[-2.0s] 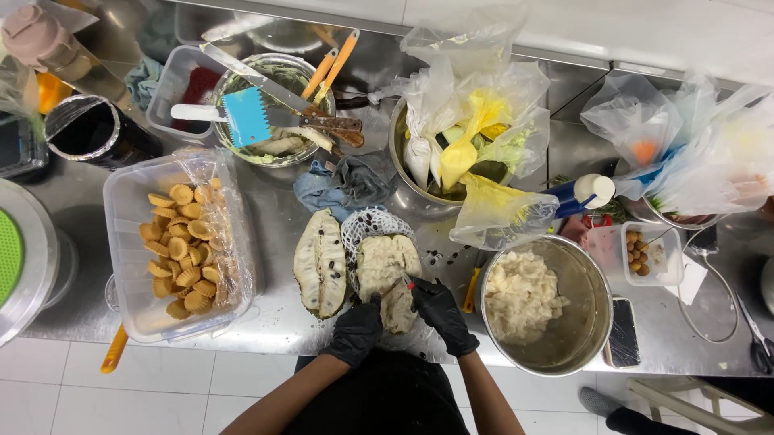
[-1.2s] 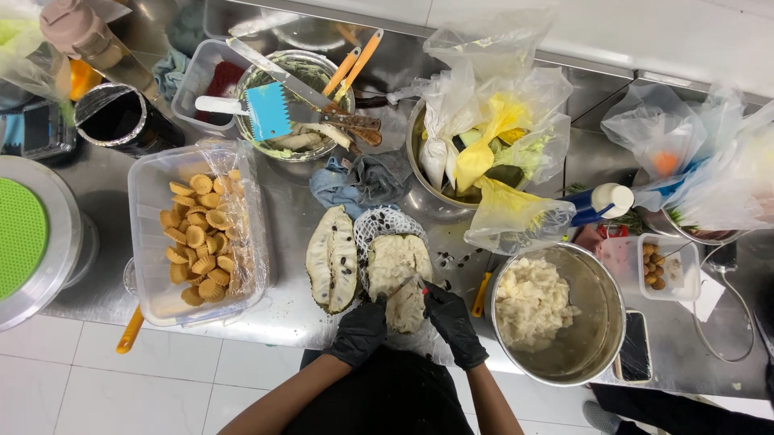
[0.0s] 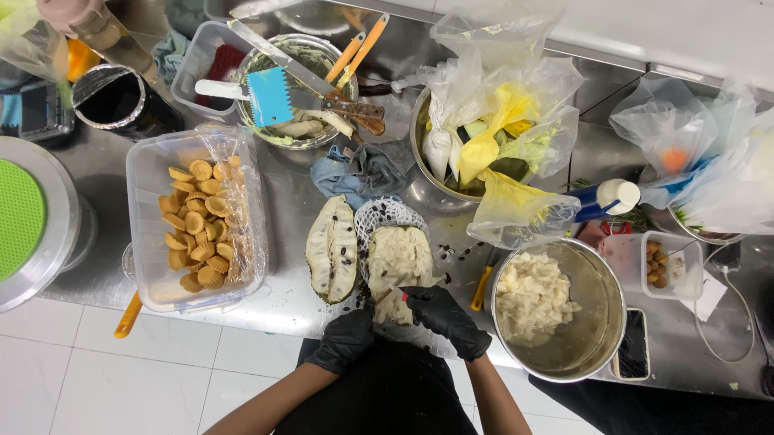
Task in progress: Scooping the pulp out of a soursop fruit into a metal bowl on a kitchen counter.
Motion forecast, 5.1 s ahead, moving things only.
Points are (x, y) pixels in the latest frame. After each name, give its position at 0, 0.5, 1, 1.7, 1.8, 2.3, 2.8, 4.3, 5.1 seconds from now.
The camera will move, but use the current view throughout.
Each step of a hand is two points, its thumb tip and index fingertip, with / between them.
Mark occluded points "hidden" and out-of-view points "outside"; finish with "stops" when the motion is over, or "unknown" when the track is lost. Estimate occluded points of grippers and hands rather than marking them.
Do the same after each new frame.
small knife with red handle: (400, 294) (398, 293) (420, 295) (430, 294) (426, 289) (421, 294) (425, 285) (431, 292) (432, 293)
left hand: (371, 329)/(367, 326) (369, 329)/(368, 322) (365, 325)/(361, 321) (363, 326)/(360, 325) (363, 323)/(361, 321) stops
right hand: (412, 299)/(404, 291) (405, 303)/(400, 290) (426, 301)/(425, 291) (431, 304)/(427, 290) (430, 299)/(428, 287) (425, 299)/(418, 289) (427, 293)/(425, 280) (435, 298)/(429, 292) (430, 300)/(433, 283)

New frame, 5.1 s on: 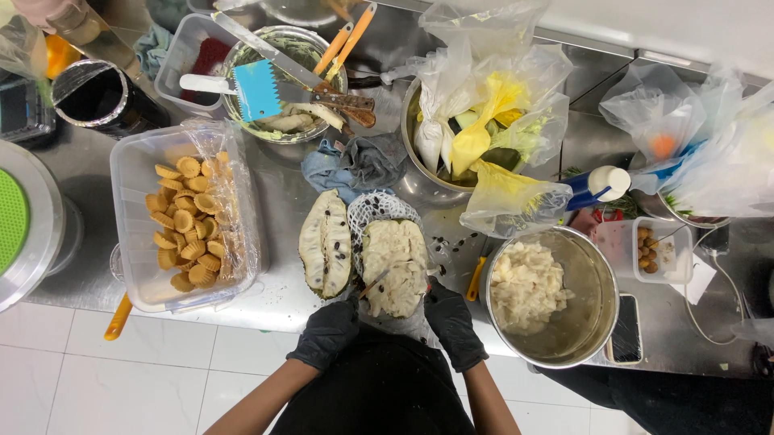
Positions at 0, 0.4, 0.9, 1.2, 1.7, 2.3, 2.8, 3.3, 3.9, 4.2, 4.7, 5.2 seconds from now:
small knife with red handle: (427, 285) (423, 290) (411, 293) (388, 302) (400, 305) (441, 297) (434, 285) (431, 302) (429, 292) (435, 290) (412, 301) (434, 297)
small knife with wooden handle: (374, 283) (372, 282) (364, 284) (353, 280) (344, 288) (387, 298) (394, 287) (391, 289) (391, 289) (391, 289) (386, 295) (392, 290)
left hand: (354, 313)/(352, 312) (354, 317)/(353, 309) (342, 320)/(340, 317) (332, 321)/(331, 308) (328, 334)/(326, 315) (359, 329)/(358, 321) (375, 312)/(374, 307) (372, 313)/(375, 296) stops
right hand: (425, 293)/(428, 275) (426, 302)/(421, 291) (418, 303)/(413, 289) (392, 316)/(385, 298) (402, 323)/(397, 301) (439, 312)/(438, 293) (440, 294)/(436, 282) (439, 309)/(431, 295) (436, 301)/(432, 288) (440, 301)/(437, 286) (426, 307)/(418, 292) (436, 310)/(434, 292)

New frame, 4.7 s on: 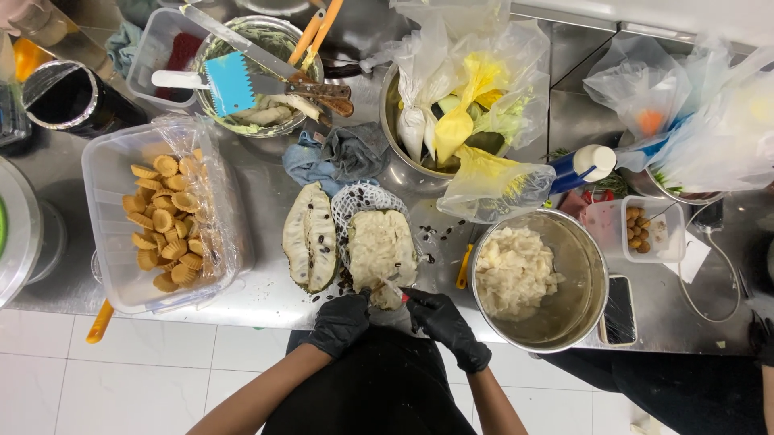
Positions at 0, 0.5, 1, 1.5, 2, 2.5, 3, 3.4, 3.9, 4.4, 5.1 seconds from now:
small knife with red handle: (400, 295) (423, 289) (412, 288) (424, 279) (415, 275) (407, 287) (411, 280) (400, 289) (422, 262) (412, 273) (418, 273)
small knife with wooden handle: (376, 290) (382, 285) (382, 286) (385, 277) (387, 278) (389, 279) (385, 281) (385, 280) (377, 284) (384, 277) (389, 281)
left hand: (364, 307)/(366, 294) (364, 313)/(366, 294) (363, 315)/(366, 294) (364, 306)/(368, 283) (367, 305)/(370, 283) (368, 308)/(371, 283) (369, 307)/(371, 284) (369, 309)/(372, 283) (361, 315)/(360, 308) (368, 311)/(369, 282) (372, 309)/(374, 284)
right hand: (415, 300)/(407, 285) (426, 302)/(423, 285) (422, 298)/(415, 282) (425, 290)/(422, 273) (420, 284)/(417, 271) (413, 300)/(404, 286) (418, 290)/(416, 277) (414, 296)/(405, 282) (425, 274)/(426, 261) (417, 279)/(414, 266) (420, 284)/(420, 269)

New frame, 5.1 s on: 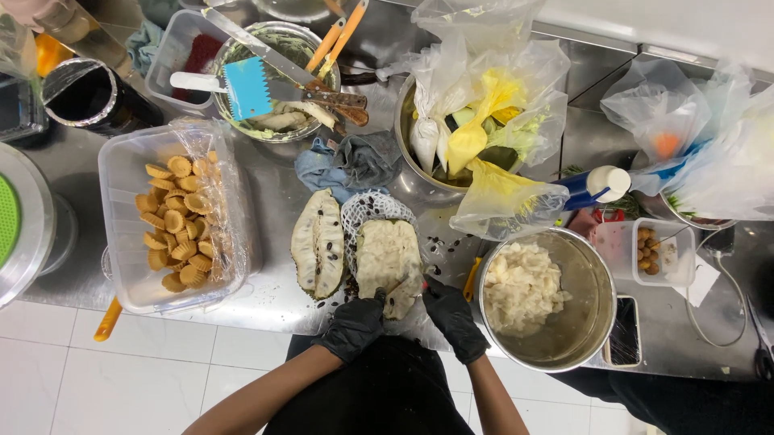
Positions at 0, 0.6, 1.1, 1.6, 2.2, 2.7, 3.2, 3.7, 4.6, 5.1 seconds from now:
small knife with red handle: (423, 283) (415, 281) (415, 285) (408, 291) (426, 268) (419, 272) (413, 275) (418, 271) (396, 281) (413, 264)
small knife with wooden handle: (393, 289) (393, 287) (393, 288) (391, 291) (385, 276) (381, 258) (379, 254) (378, 253) (362, 245) (366, 261)
left hand: (375, 316)/(379, 291) (375, 315)/(379, 288) (376, 315)/(379, 287) (377, 312)/(376, 304) (371, 304)/(374, 285) (366, 281)/(369, 268) (364, 270)/(361, 278) (361, 272)/(362, 268) (343, 277)/(341, 271) (347, 286)/(344, 282)
right hand: (424, 294)/(425, 279) (419, 292)/(420, 274) (419, 291)/(420, 275) (412, 304)/(403, 286) (422, 285)/(425, 268) (420, 285)/(422, 282) (413, 287)/(407, 276) (418, 280)/(416, 271) (400, 290)/(395, 275) (415, 275)/(416, 258)

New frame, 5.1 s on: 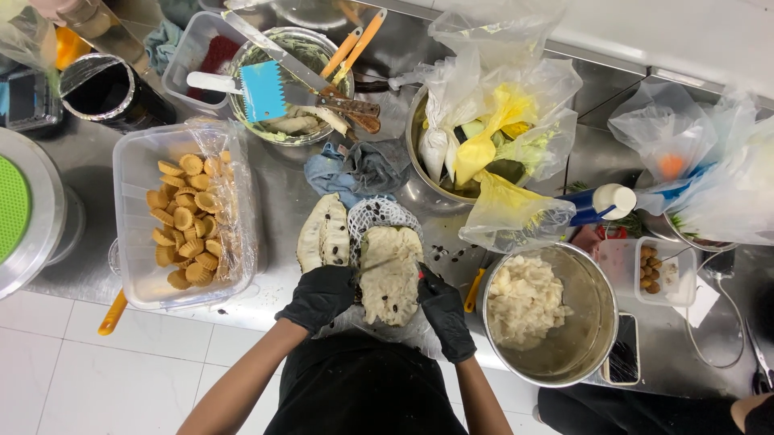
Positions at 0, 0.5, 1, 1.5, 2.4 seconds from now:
small knife with wooden handle: (374, 266) (377, 254) (379, 253) (371, 243) (390, 257)
left hand: (354, 290)/(351, 286) (360, 275)/(360, 274) (363, 268)/(362, 271) (362, 255)/(361, 256) (379, 272)/(377, 273)
right hand: (421, 283)/(423, 266) (420, 278)/(421, 263) (425, 275)/(426, 259) (421, 277)/(423, 262) (426, 291)/(429, 282)

